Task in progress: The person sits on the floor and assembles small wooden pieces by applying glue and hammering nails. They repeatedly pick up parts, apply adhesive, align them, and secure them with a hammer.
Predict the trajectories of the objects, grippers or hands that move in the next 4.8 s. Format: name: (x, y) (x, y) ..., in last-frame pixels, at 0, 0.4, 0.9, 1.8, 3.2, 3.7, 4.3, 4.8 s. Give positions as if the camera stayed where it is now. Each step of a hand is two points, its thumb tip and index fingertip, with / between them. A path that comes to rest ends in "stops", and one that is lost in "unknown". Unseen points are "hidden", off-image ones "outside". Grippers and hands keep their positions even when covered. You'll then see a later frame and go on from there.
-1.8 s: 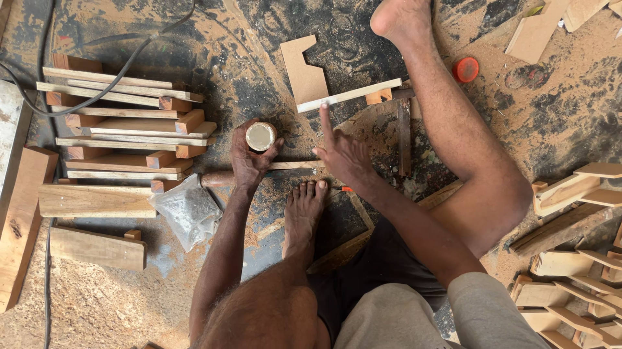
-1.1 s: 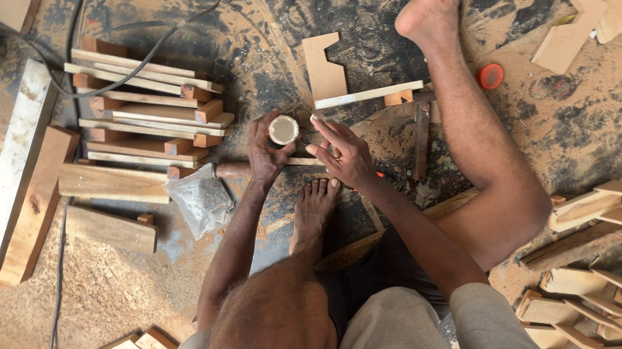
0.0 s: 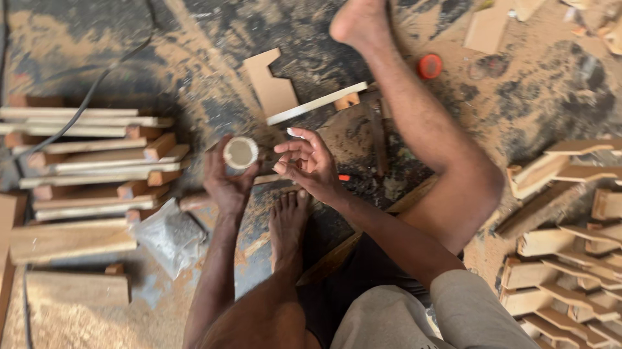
small open glue jar: (240, 153) (241, 158) (255, 160) stops
notched MDF panel: (386, 108) (386, 108) (386, 108) (393, 79) (340, 163) (317, 125) (281, 70) (283, 72)
left hand: (260, 160)/(228, 136) (267, 161)/(231, 137) (283, 194)/(272, 179) (323, 209)/(319, 195) (353, 185)/(353, 178) (322, 153)/(298, 115) (292, 80)/(280, 45) (299, 114)/(299, 79)
right hand: (282, 167)/(290, 133) (418, 84)/(447, 55) (426, 99)/(465, 56) (413, 106)/(440, 60) (356, 219)/(359, 197) (350, 127)/(365, 78) (300, 80)/(306, 9) (300, 85)/(305, 17)

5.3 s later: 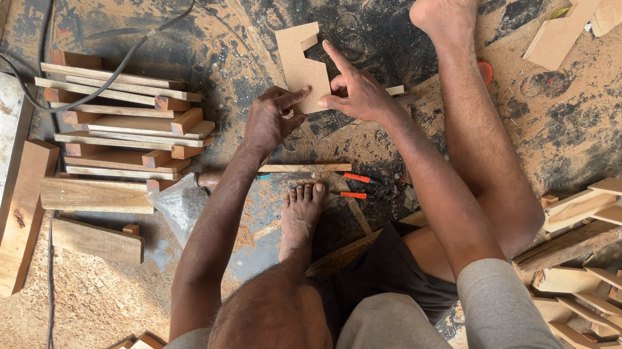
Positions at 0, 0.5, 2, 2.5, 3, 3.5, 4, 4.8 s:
left hand: (307, 120)/(312, 89) (298, 130)/(278, 96) (297, 117)/(301, 96) (291, 146)/(302, 120) (253, 188)/(249, 180) (220, 228)/(213, 226) (203, 224)/(200, 225) (220, 212)/(207, 210)
right hand: (315, 104)/(327, 35) (318, 104)/(329, 37) (318, 106)/(326, 41) (318, 109)/(328, 45) (327, 109)/(334, 47) (327, 105)/(334, 45) stops

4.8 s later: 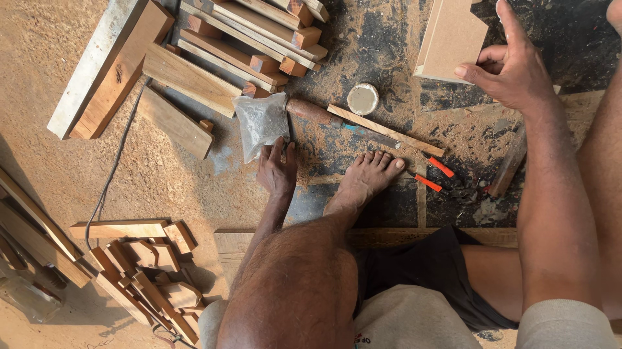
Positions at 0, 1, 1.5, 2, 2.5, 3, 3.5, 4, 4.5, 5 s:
notched MDF panel: (455, 39) (452, 37) (451, 40) (452, 41) (455, 20) (462, 12) (461, 10) (462, 8) (464, 7) (478, 8)
left hand: (291, 143)/(280, 136) (280, 137)/(278, 137) (293, 144)/(290, 141) (302, 121)/(297, 117) (423, 71)/(430, 64) (444, 52)/(448, 51) (447, 51)/(453, 51) (447, 51)/(457, 49) (455, 48)/(464, 46) (446, 55)/(458, 52)
right hand: (460, 71)/(509, 6) (458, 68)/(506, 6) (459, 67)/(505, 5) (459, 68)/(504, 5) (449, 65)/outside (455, 58)/outside (457, 58)/outside (458, 57)/outside (457, 54)/outside (519, 30)/outside

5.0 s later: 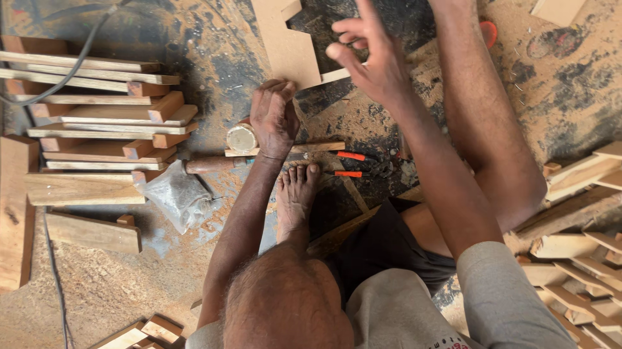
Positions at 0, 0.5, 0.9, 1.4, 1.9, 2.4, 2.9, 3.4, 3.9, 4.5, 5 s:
notched MDF panel: (288, 47) (288, 49) (287, 47) (286, 42) (282, 39) stops
wooden-handled hammer: (404, 145) (405, 111) (412, 119) (347, 109) (322, 102) (325, 97) (319, 98) (325, 97) (323, 92) (314, 22) (309, 22)
left hand: (288, 89)/(292, 85) (291, 92)/(293, 96) (288, 93)/(293, 92) (290, 86)/(280, 78) (288, 82)/(278, 74) (288, 81)/(280, 74) (288, 79)/(280, 67) (291, 80)/(280, 68) (288, 80)/(280, 69) (290, 81)/(274, 66) (285, 79)/(281, 53)
right hand: (333, 44)/outside (399, 143)/(435, 103) (405, 146)/(449, 108) (364, 144)/(378, 101) (347, 129)/(355, 90) (350, 123)/(358, 83) (356, 119)/(355, 84) (355, 119)/(359, 83) (358, 116)/(362, 79) (306, 70)/(336, 17) (304, 69)/(335, 16)

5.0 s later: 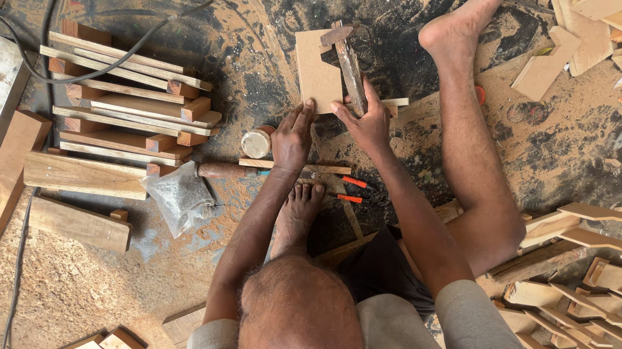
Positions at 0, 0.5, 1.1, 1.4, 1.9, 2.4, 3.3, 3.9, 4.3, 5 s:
wooden-handled hammer: (348, 66) (349, 67) (349, 69) (349, 70) (347, 68) (350, 75) (346, 127) (356, 125) (359, 125) (348, 127)
left hand: (313, 107)/(314, 86) (300, 114)/(318, 90) (301, 115)/(318, 93) (307, 113)/(318, 95) (327, 92)/(316, 64) (325, 94)/(313, 75) (322, 95)/(312, 77) stops
right hand: (329, 102)/(359, 65) (330, 104)/(360, 66) (331, 104)/(362, 66) (331, 104)/(361, 67) (330, 101)/(360, 62) (340, 99)/(363, 65) (365, 155)/(373, 127) (371, 154)/(377, 127) (372, 158)/(381, 132) (365, 158)/(372, 131)

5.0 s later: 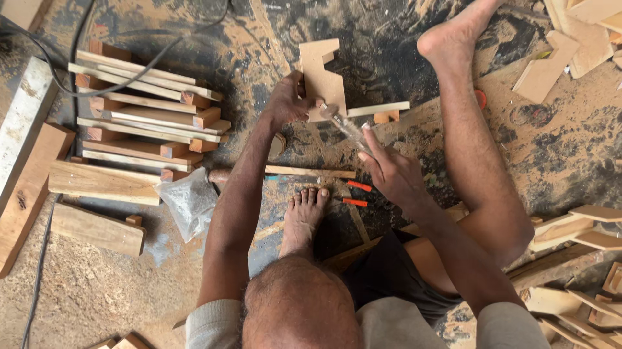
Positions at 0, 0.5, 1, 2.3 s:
wooden-handled hammer: (347, 127) (366, 132) (343, 134) (349, 84)
right hand: (365, 156)/(371, 131) (374, 161)/(383, 134) (359, 155)/(365, 129) (329, 118)/(390, 66)

